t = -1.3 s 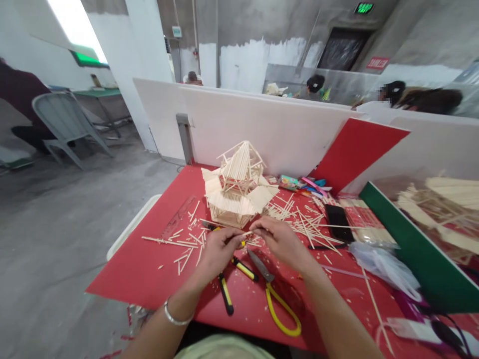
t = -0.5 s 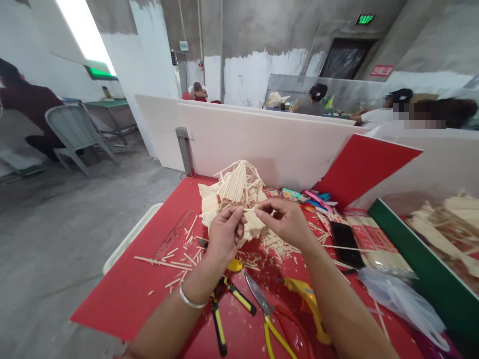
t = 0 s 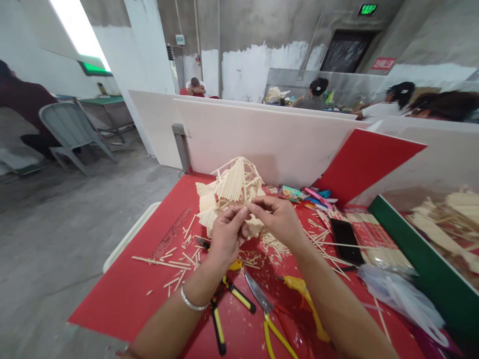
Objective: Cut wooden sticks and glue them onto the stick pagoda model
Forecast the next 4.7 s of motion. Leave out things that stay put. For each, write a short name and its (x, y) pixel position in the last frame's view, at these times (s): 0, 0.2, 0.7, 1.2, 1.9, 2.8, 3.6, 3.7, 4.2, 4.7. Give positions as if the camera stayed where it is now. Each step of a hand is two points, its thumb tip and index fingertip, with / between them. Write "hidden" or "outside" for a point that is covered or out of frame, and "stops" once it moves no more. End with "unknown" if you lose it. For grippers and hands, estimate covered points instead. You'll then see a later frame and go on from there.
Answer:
short wooden stick: (248, 204) (246, 203) (243, 196) (242, 194) (242, 194) (242, 194) (245, 198) (245, 198) (247, 244) (245, 251)
yellow hot glue gun: (299, 286) (299, 286) (299, 286) (299, 286) (299, 286) (299, 286) (299, 286) (299, 286) (299, 286) (311, 294)
left hand: (246, 209)/(248, 209) (248, 211)/(247, 207) (242, 203)/(242, 208) (242, 201)/(240, 208) (238, 201)/(239, 206) (242, 200)/(238, 206) (244, 204)/(241, 207) (246, 205)/(241, 207) (247, 252)/(245, 251) (246, 261)/(245, 261)
right hand: (251, 205)/(248, 206) (249, 203)/(247, 205) (247, 197)/(247, 183) (247, 195)/(245, 181) (246, 195)/(244, 181) (246, 195)/(245, 181) (252, 201)/(249, 188) (252, 202)/(250, 189) (322, 296)/(323, 287) (321, 314)/(321, 304)

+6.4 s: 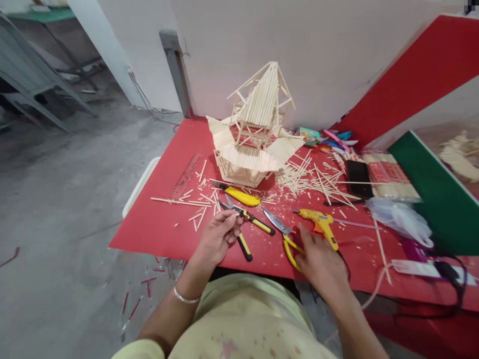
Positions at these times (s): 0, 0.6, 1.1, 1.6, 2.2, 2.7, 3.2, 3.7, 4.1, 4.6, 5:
short wooden stick: (234, 216) (227, 222) (222, 219) (223, 217) (223, 220) (224, 223) (225, 222) stops
scissors with yellow and red handles: (286, 232) (256, 233) (251, 232) (248, 233) (250, 231) (248, 234) (251, 232) (250, 230) (249, 231) (252, 233) (253, 233)
left hand: (235, 218)/(236, 215) (235, 222)/(234, 218) (231, 220)/(230, 219) (228, 219)/(227, 221) (228, 219)/(230, 220) (229, 220)/(230, 228) (230, 218)/(231, 227) (234, 220)/(231, 220) stops
right hand: (303, 250)/(301, 226) (255, 246)/(256, 219) (246, 247)/(248, 220) (245, 245)/(246, 222) (246, 247)/(247, 219) (243, 249)/(245, 224) (247, 246)/(249, 219) (248, 242)/(249, 218) (247, 243)/(248, 219) (247, 246)/(249, 221) (248, 250)/(250, 222)

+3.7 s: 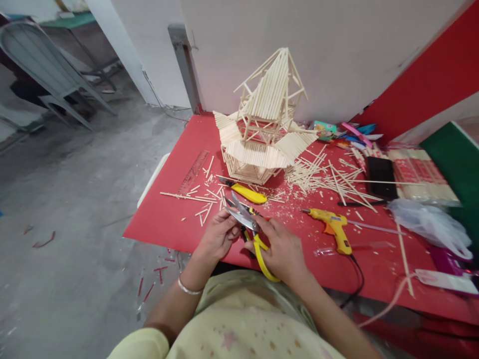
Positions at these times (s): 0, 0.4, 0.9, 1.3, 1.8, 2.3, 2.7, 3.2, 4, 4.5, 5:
short wooden stick: (230, 216) (229, 217) (232, 214) (230, 216) (246, 213) (253, 200) (248, 188) (254, 182) (240, 166) (238, 169) (275, 131)
scissors with yellow and red handles: (254, 228) (254, 229) (257, 231) (257, 231) (297, 237) (297, 230) stops
yellow hot glue gun: (331, 219) (331, 219) (331, 219) (331, 219) (331, 219) (335, 221) (345, 219) (441, 134) (344, 64) (346, 65) (345, 69)
left hand: (238, 217)/(235, 217) (237, 217)/(235, 215) (236, 216)/(235, 215) (236, 218)/(237, 216) (248, 215)/(248, 212) (260, 202)/(254, 201) (252, 185)/(245, 186) (256, 179)/(258, 189) (251, 169)/(256, 169) (254, 170)/(253, 172) (275, 143)/(268, 140)
right hand: (252, 240)/(254, 216) (251, 241)/(253, 217) (251, 244)/(254, 219) (251, 247)/(255, 220) (293, 249)/(302, 231) (338, 238)/(345, 229) (347, 233)/(346, 229) (401, 167)/(406, 167) (354, 84)/(366, 61) (356, 82)/(373, 58) (360, 84)/(373, 63)

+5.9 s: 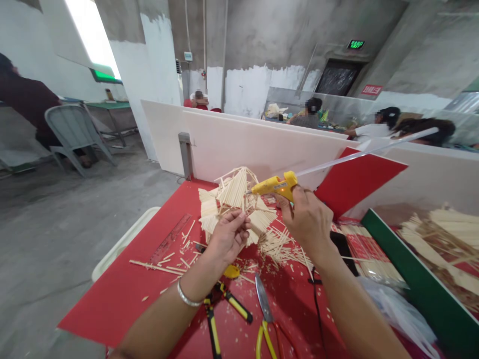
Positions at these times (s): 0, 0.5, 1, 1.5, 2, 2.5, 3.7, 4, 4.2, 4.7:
left hand: (248, 213)/(243, 214) (246, 213)/(242, 212) (246, 213)/(241, 212) (246, 212)/(241, 212) (246, 212)/(241, 212) (246, 207)/(242, 210) (245, 206)/(244, 210) (240, 203)/(242, 208) (240, 203)/(242, 208) (246, 205)/(245, 209)

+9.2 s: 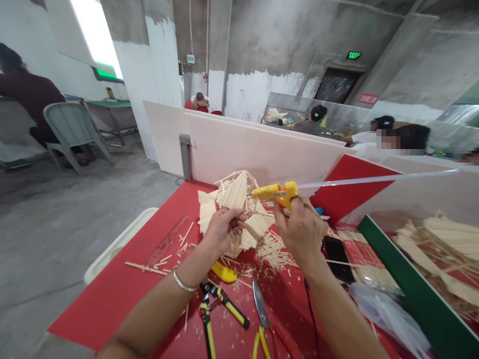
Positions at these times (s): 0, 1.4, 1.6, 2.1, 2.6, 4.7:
yellow hot glue gun: (279, 192) (275, 195) (283, 205) (277, 220) (278, 221) (302, 323)
left hand: (243, 210)/(244, 213) (234, 243)/(238, 230) (245, 274)/(244, 284) (243, 301)/(245, 306) (232, 307)/(237, 304) (175, 280)/(181, 277)
right hand: (279, 205)/(290, 198) (277, 207)/(289, 200) (284, 219)/(298, 210) (271, 229)/(285, 225) (271, 230)/(285, 224) unknown

